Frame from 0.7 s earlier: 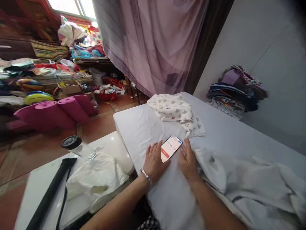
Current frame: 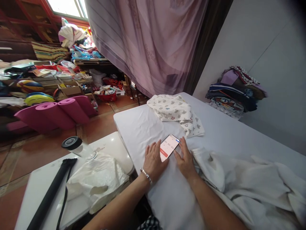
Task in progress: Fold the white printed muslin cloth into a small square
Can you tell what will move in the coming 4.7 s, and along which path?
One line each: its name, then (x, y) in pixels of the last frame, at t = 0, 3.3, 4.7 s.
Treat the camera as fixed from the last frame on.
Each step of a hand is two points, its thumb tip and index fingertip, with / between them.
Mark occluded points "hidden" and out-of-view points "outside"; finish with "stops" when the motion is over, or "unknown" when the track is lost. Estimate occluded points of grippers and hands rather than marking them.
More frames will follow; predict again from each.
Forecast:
white printed muslin cloth: (253, 188) outside outside
left hand: (165, 159)/(161, 141) (199, 200)/(222, 200) (209, 155)/(207, 153)
right hand: (175, 151)/(183, 138) outside unknown

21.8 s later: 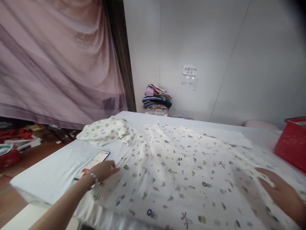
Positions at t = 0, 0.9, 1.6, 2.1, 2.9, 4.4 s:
white printed muslin cloth: (184, 179) (187, 159) (182, 164) (186, 168) (186, 169) (187, 171)
left hand: (120, 168)/(114, 172) (146, 132)/(145, 131) (163, 153)/(163, 152) (158, 136)/(158, 142) (162, 138)/(162, 132) (169, 143)/(170, 141)
right hand: (255, 175)/(250, 168) (183, 187)/(177, 172) (176, 140)/(176, 135) (176, 142)/(176, 139) (171, 144)/(167, 142) (169, 141)/(171, 143)

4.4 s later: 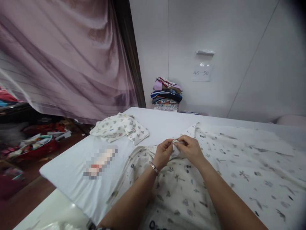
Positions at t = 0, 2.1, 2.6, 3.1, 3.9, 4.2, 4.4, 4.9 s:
white printed muslin cloth: (196, 182) (179, 175) (177, 170) (183, 168) (196, 192) (193, 191) (191, 192) (190, 195)
left hand: (176, 145)/(177, 143) (131, 123)/(132, 121) (128, 120)/(129, 120) (139, 105)/(140, 105) (190, 134)/(189, 133) (171, 136)/(170, 133) (166, 146)/(167, 143) (165, 159)/(167, 160)
right hand: (176, 143)/(178, 144) (228, 146)/(227, 139) (233, 135)/(230, 133) (234, 121)/(232, 122) (273, 161)/(262, 154) outside/(301, 169) (285, 175)/(279, 169) (261, 169)/(259, 158)

